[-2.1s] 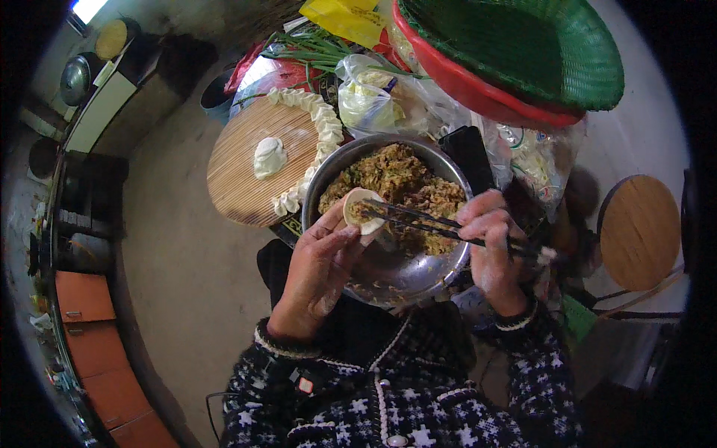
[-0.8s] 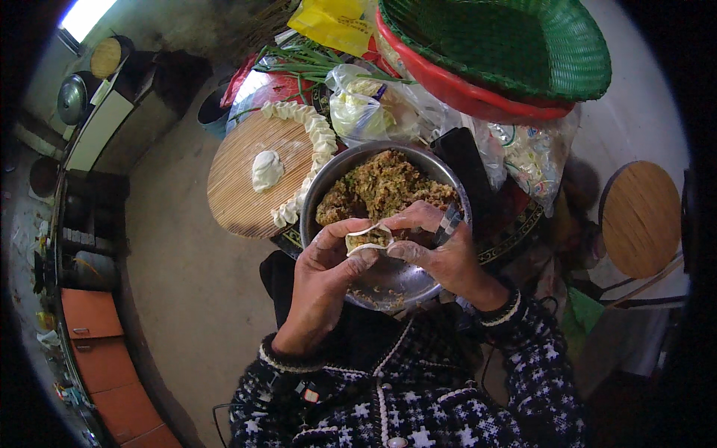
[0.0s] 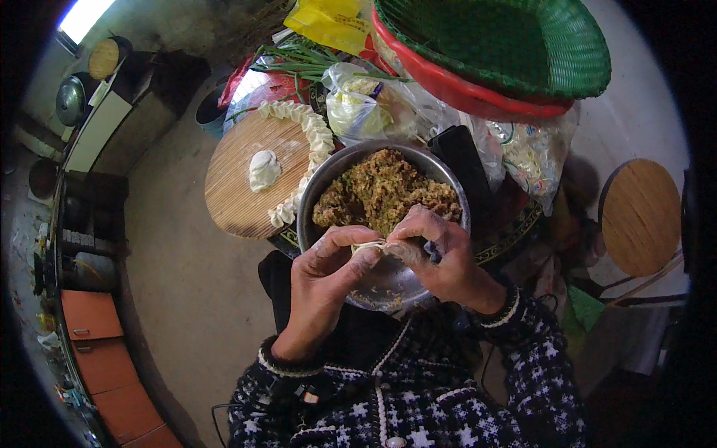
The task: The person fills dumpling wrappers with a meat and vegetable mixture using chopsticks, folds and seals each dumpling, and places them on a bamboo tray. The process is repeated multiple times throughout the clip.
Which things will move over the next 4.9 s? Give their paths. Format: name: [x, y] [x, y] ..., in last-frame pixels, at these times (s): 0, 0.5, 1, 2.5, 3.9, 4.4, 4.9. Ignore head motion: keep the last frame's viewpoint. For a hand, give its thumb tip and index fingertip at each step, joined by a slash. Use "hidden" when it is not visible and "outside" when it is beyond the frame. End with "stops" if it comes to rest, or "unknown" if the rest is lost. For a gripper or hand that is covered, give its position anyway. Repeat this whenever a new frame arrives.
pair of dark chopsticks: [430, 246] [442, 242] [445, 254] [412, 274] [453, 256] [455, 246] [491, 235]
white dumpling wrapper: [370, 248] [375, 243] [381, 255] [372, 267] [267, 222] stops
white dumpling wrapper: hidden hidden hidden hidden [266, 164] [235, 178] [276, 211]
left hand: [371, 253]/[372, 237] [370, 253]/[367, 236] [362, 259]/[364, 250] [362, 261]/[363, 259] [261, 166]/[257, 164] [236, 161]/[242, 163] [262, 207]/[273, 200]
right hand: [392, 251]/[398, 236] [397, 246]/[400, 236] [399, 259]/[395, 245] [375, 268]/[379, 254] [437, 260]/[432, 255] [448, 255]/[442, 249] [481, 237]/[480, 234]

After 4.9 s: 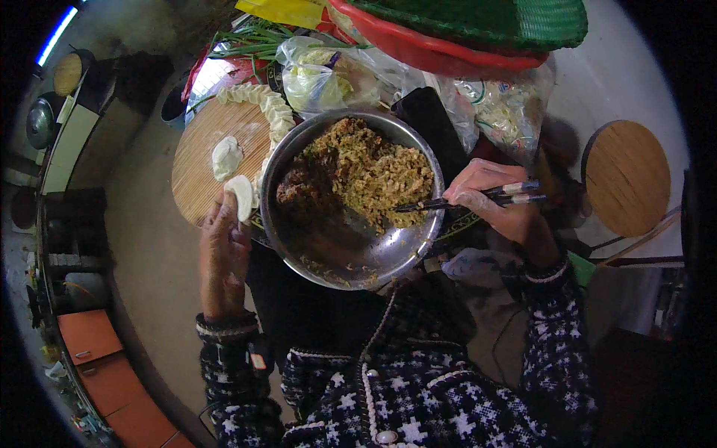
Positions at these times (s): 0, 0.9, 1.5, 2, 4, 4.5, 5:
pair of dark chopsticks: [468, 199] [464, 183] [443, 212] [435, 196] [448, 190] [463, 163] [441, 202]
white dumpling wrapper: [239, 197] [331, 211] [334, 196] [338, 200] [335, 216] [321, 214] [324, 214]
left hand: [223, 195]/[235, 187] [326, 221]/[328, 192] [327, 211]/[330, 178] [331, 215]/[334, 183] [317, 222]/[329, 197] stops
right hand: [457, 202]/[457, 199] [504, 156]/[490, 173] [489, 244]/[475, 225] [483, 184]/[461, 192] [501, 166]/[474, 185] [489, 142]/[475, 152] [451, 223]/[451, 214]

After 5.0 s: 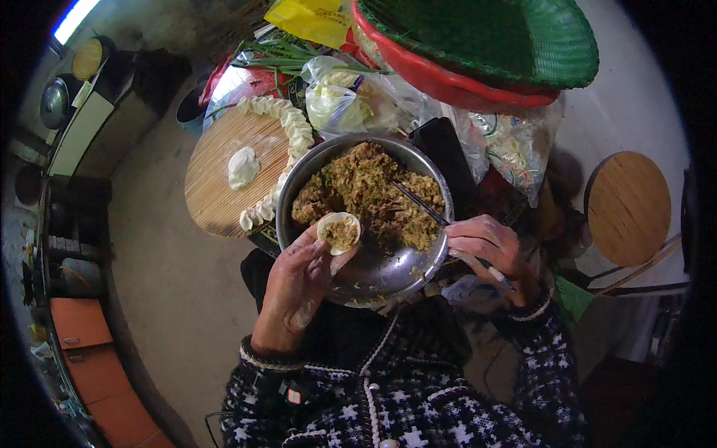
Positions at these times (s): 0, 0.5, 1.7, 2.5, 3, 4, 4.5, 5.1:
pair of dark chopsticks: [450, 230] [456, 227] [448, 220] [446, 209] [448, 213] [435, 216] [466, 205] [477, 198]
white dumpling wrapper: [338, 233] [357, 233] [364, 233] [361, 233] [356, 231] [360, 239] [349, 231] [345, 236]
left hand: [326, 241]/[339, 217] [341, 242]/[356, 220] [347, 246]/[360, 216] [342, 246]/[359, 215] [342, 251]/[356, 215] [370, 248]/[361, 215] [346, 241]/[347, 215] [340, 251]/[340, 230]
right hand: [458, 250]/[459, 242] [513, 193]/[493, 212] [500, 184]/[482, 208] [500, 175]/[483, 196] [499, 174]/[484, 194] [482, 178]/[465, 201] [531, 164]/[508, 189] [463, 175]/[439, 198]

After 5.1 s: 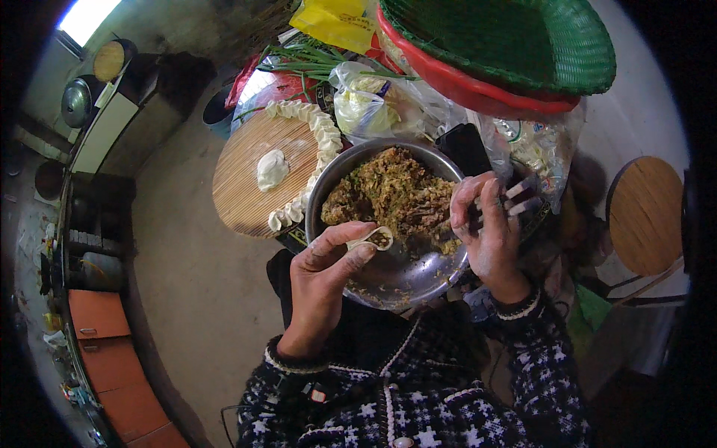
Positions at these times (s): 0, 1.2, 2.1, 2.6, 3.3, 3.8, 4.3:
pair of dark chopsticks: [501, 204] [431, 253] [450, 245] [446, 252] [431, 265] [415, 274] [401, 261]
white dumpling wrapper: [373, 239] [376, 244] [382, 246] [387, 251] [380, 258] [386, 266] [363, 249]
left hand: [369, 253]/[369, 232] [368, 252]/[372, 241] [355, 255]/[356, 238] [363, 255]/[365, 250] [369, 265]/[367, 244] [370, 261]/[369, 255] [333, 249]/[334, 246]
right hand: [488, 181]/[465, 203] [392, 255]/[396, 240] [403, 248]/[401, 235] [403, 255]/[404, 239] [397, 265]/[389, 253] [396, 275]/[385, 255] [390, 255]/[384, 241]

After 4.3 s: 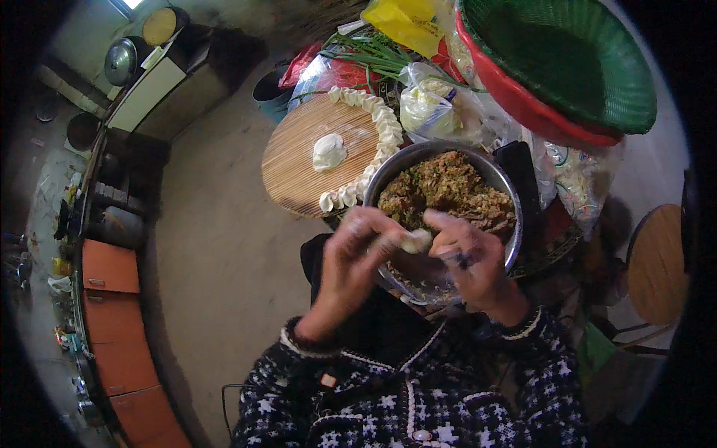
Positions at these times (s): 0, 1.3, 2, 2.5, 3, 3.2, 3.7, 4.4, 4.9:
pair of dark chopsticks: [454, 256] [508, 252] [517, 253] [551, 236] [541, 232] [541, 230] [496, 266] [503, 237] [510, 236]
white dumpling wrapper: [416, 241] [318, 209] stops
white dumpling wrapper: hidden [328, 149] [294, 159] [319, 193] [388, 218] [410, 230] [432, 221] [428, 216] [425, 214]
left hand: [390, 236]/[390, 233] [323, 157]/[317, 150] [297, 147]/[300, 147] [337, 187]/[331, 176] [385, 209]/[391, 199] [406, 220]/[412, 212] [426, 229]/[428, 205] [421, 227]/[421, 202] [417, 224]/[418, 199]
right hand: [445, 249]/[442, 235] [499, 252]/[495, 247] [509, 254]/[508, 249] [561, 220]/[553, 230] [558, 212]/[543, 225] [572, 214]/[554, 227] [500, 315]/[511, 291] [563, 233]/[536, 242] [563, 224]/[539, 236]

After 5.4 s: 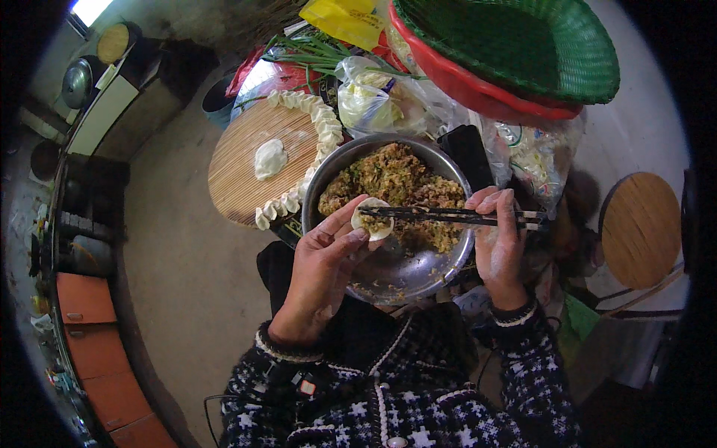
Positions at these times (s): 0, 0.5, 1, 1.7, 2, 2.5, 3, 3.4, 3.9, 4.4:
pair of dark chopsticks: [454, 215] [461, 219] [459, 206] [482, 224] [487, 218] [455, 231] [445, 247] [462, 234] [458, 244] [444, 257]
white dumpling wrapper: [373, 218] [366, 214] [369, 213] [366, 214] [368, 219] [377, 235] [381, 239] [388, 230] [392, 240] [391, 249]
left hand: [363, 231]/[364, 198] [358, 227]/[358, 195] [360, 224]/[363, 194] [374, 236]/[364, 197] [374, 236]/[367, 206] [379, 245]/[378, 223] [374, 245]/[376, 234] [378, 244]/[379, 231] [368, 243]/[371, 240] [377, 257]/[376, 240]
right hand: [513, 195]/[489, 212] [521, 193]/[498, 211] [519, 188]/[498, 203] [534, 190]/[510, 216] [457, 205]/[440, 217] [399, 243]/[404, 227] [398, 247]/[402, 231] [414, 231]/[421, 226] [412, 241]/[415, 229] [401, 257]/[404, 238]

